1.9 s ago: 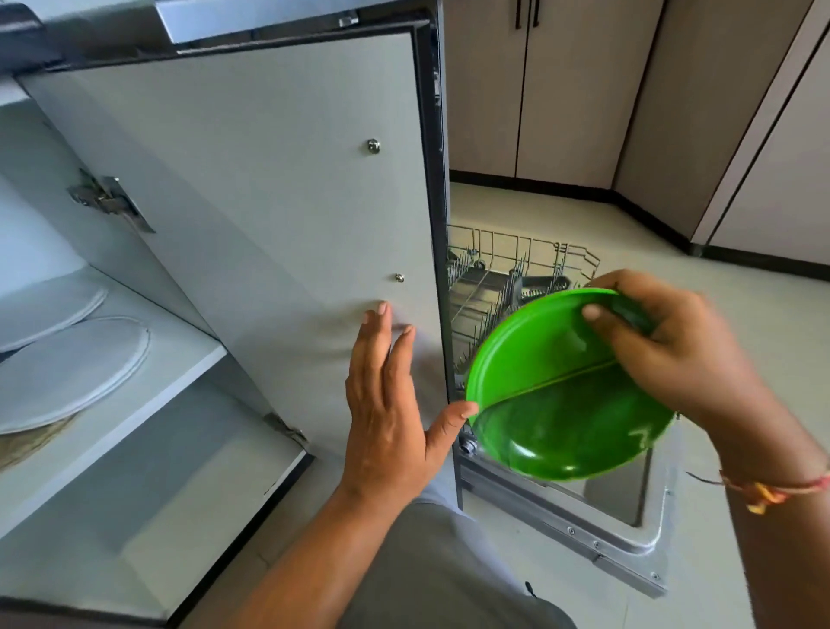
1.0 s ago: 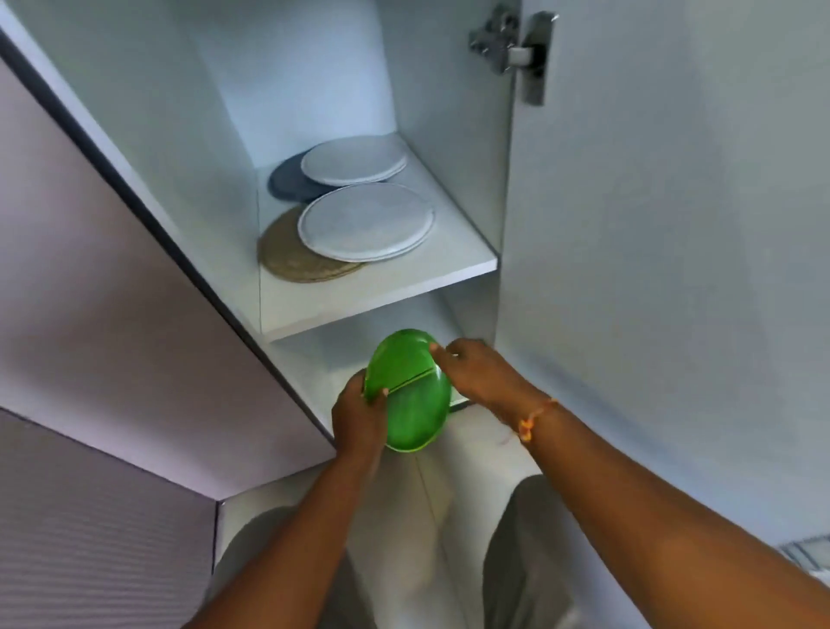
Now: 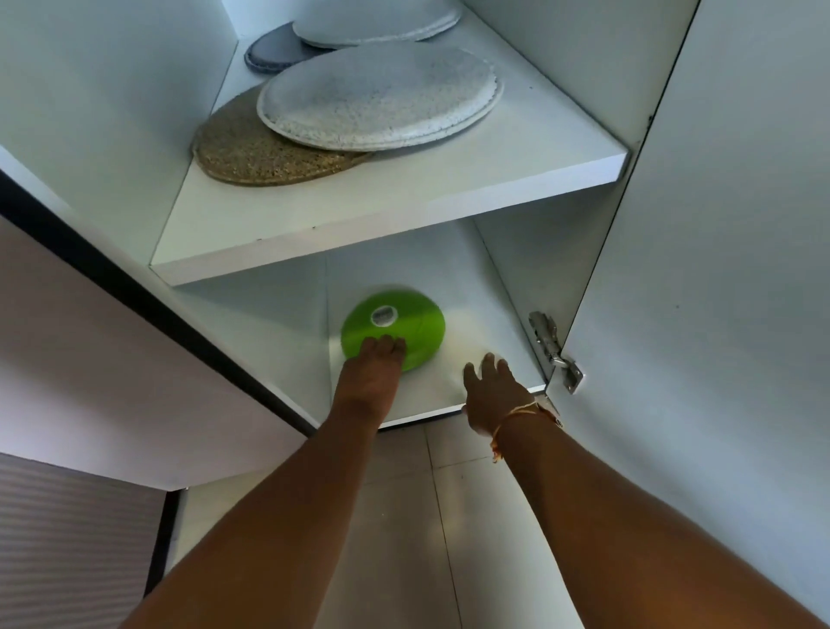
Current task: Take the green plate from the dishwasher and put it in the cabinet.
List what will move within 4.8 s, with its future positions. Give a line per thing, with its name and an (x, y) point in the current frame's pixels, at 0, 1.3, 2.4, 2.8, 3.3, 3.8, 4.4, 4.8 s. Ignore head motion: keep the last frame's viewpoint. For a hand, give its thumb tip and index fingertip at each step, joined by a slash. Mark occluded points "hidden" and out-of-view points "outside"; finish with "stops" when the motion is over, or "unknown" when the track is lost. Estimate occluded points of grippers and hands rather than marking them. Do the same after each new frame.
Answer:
green plastic plate: (393, 329) (370, 319) stops
base cabinet door with black handle: (720, 311) (720, 311) outside hidden hidden hidden hidden hidden
left hand: (381, 392)/(389, 363) outside unknown
right hand: (470, 400)/(471, 362) (810, 440)/(689, 298) outside outside outside outside outside unknown

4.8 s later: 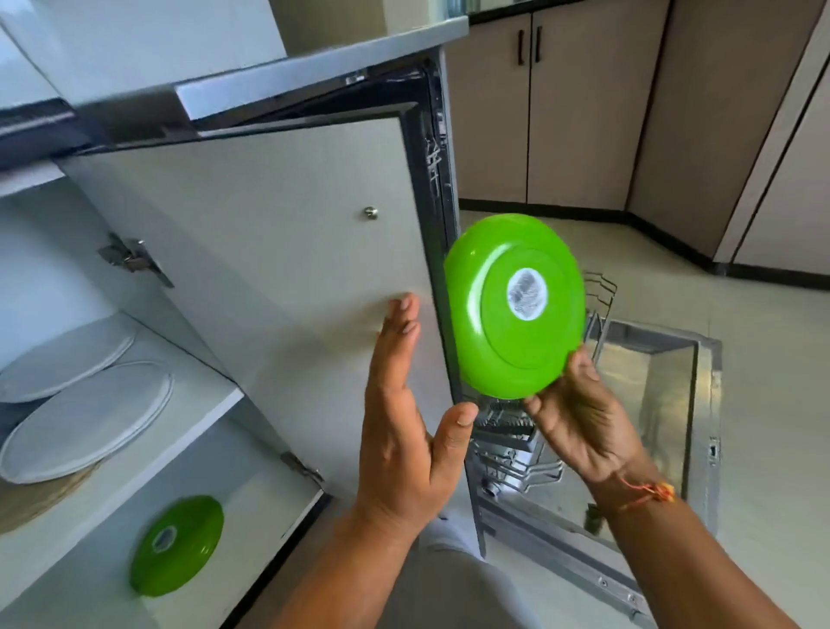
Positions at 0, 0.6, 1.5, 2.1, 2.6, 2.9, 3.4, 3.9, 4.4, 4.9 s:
green plastic plate: (515, 306) (348, 475) (200, 538) (214, 512) (210, 500) (214, 483) stops
left hand: (464, 383)/(413, 313) (234, 525)/(307, 451) (197, 559)/(215, 543) (233, 520)/(222, 532) (230, 499)/(230, 533) (252, 525)/(233, 536) (252, 545)/(233, 530) (187, 494)/(160, 459) (170, 513)/(133, 467) (136, 494)/(106, 460)
right hand: (548, 352)/(540, 320) (492, 470)/(465, 407) (257, 554)/(254, 516) (278, 535)/(272, 489) (290, 528)/(271, 493) (280, 548)/(273, 496) (281, 533)/(296, 507) (209, 472)/(208, 446) (192, 488)/(184, 440) (60, 406)/(122, 360)

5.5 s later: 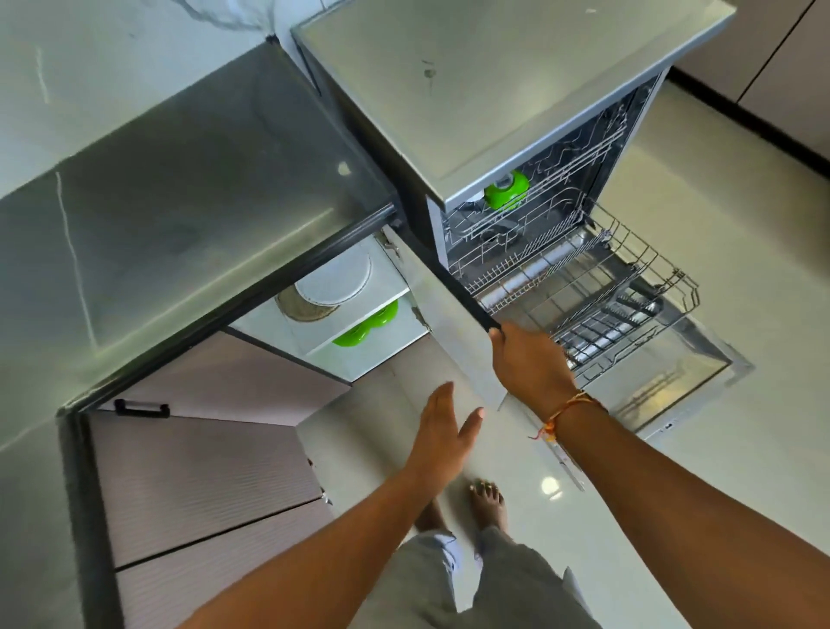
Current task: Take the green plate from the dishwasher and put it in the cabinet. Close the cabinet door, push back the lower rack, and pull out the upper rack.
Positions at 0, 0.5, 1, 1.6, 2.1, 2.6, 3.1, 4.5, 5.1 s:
base cabinet door with black handle: (451, 318) (385, 323) (351, 307) (366, 303) (346, 316) stops
wire dishwasher plate rack: (584, 298) (584, 298) (584, 298) (584, 298) (584, 298) (584, 298) (584, 298) (532, 226) (550, 208)
left hand: (486, 409)/(449, 387) (340, 417)/(379, 422) (285, 352)/(281, 359) (276, 333)/(250, 324) (378, 370)/(353, 364) (614, 387)/(585, 384) (607, 366)/(604, 381) (513, 270)/(511, 274) (514, 234)/(515, 236)
right hand: (495, 327)/(503, 339) (348, 376)/(372, 392) (281, 356)/(283, 353) (286, 338)/(278, 299) (398, 329)/(426, 316) (654, 367)/(659, 382) (645, 336)/(642, 358) (542, 265)/(547, 265) (537, 213)/(529, 228)

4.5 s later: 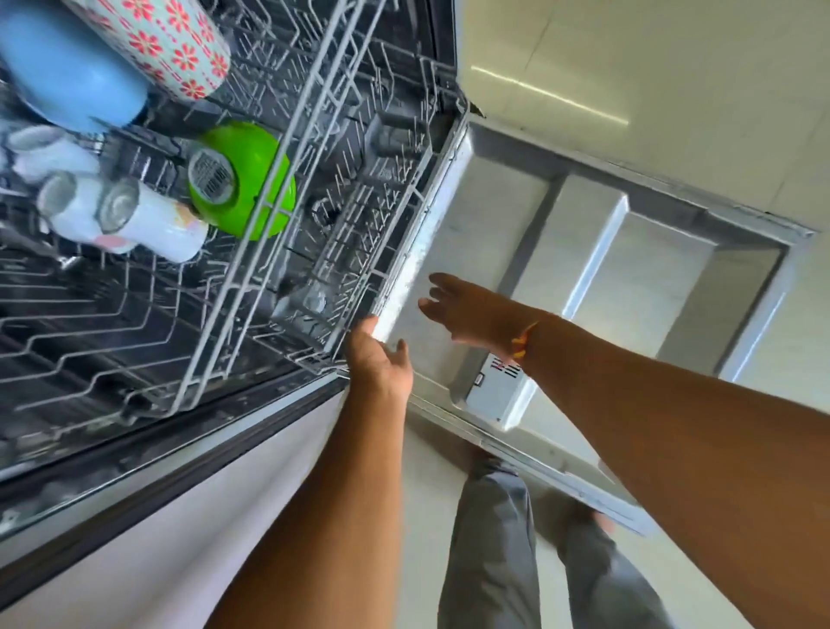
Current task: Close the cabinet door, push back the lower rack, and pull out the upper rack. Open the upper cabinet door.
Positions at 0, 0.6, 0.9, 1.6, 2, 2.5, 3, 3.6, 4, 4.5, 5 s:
wire dishwasher cup rack: (169, 208) (169, 208) (300, 147) (319, 194) (379, 221) (411, 258) (471, 339) hidden hidden hidden hidden
left hand: (380, 318)/(383, 314) (322, 297)/(328, 299) (166, 292)/(246, 281) (362, 379)/(391, 361) (492, 431)/(518, 413) (545, 456)/(581, 448) (619, 493)/(639, 479) outside unknown
right hand: (422, 303)/(432, 279) (332, 246)/(340, 282) (219, 201)/(251, 258) (374, 291)/(397, 331) (522, 348)/(510, 384) (574, 382)/(576, 417) (640, 414)/(644, 444) outside/(806, 515) unknown

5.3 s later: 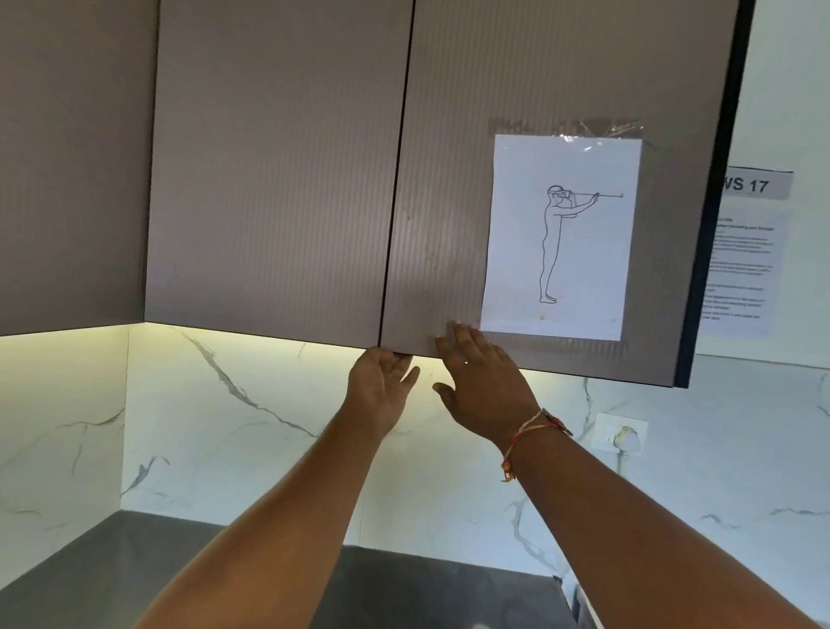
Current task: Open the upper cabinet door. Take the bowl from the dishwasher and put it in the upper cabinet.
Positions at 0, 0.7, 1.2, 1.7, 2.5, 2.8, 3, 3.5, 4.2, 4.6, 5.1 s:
brown wall cabinet door with taped drawing: (551, 188) (559, 183) (801, 141) outside outside outside stops
left hand: (394, 351)/(405, 341) (375, 377)/(399, 365) (644, 524)/(675, 494) outside outside outside outside unknown
right hand: (438, 384)/(443, 335) (428, 403)/(433, 343) (666, 519)/(733, 372) outside outside outside unknown

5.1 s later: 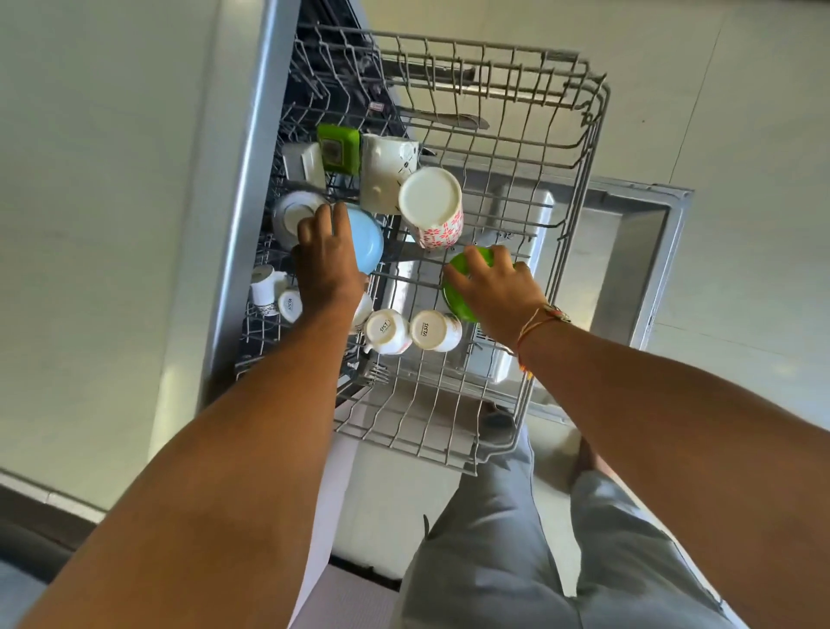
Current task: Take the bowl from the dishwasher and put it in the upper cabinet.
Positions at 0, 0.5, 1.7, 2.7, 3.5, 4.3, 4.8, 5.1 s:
light blue bowl: (350, 239) (387, 296) hidden hidden hidden hidden hidden hidden
green bowl: (473, 283) (519, 309) hidden hidden hidden hidden hidden hidden
left hand: (361, 282)/(337, 210) (427, 345)/(347, 271) unknown
right hand: (493, 325)/(460, 269) (527, 376)/(516, 277) unknown

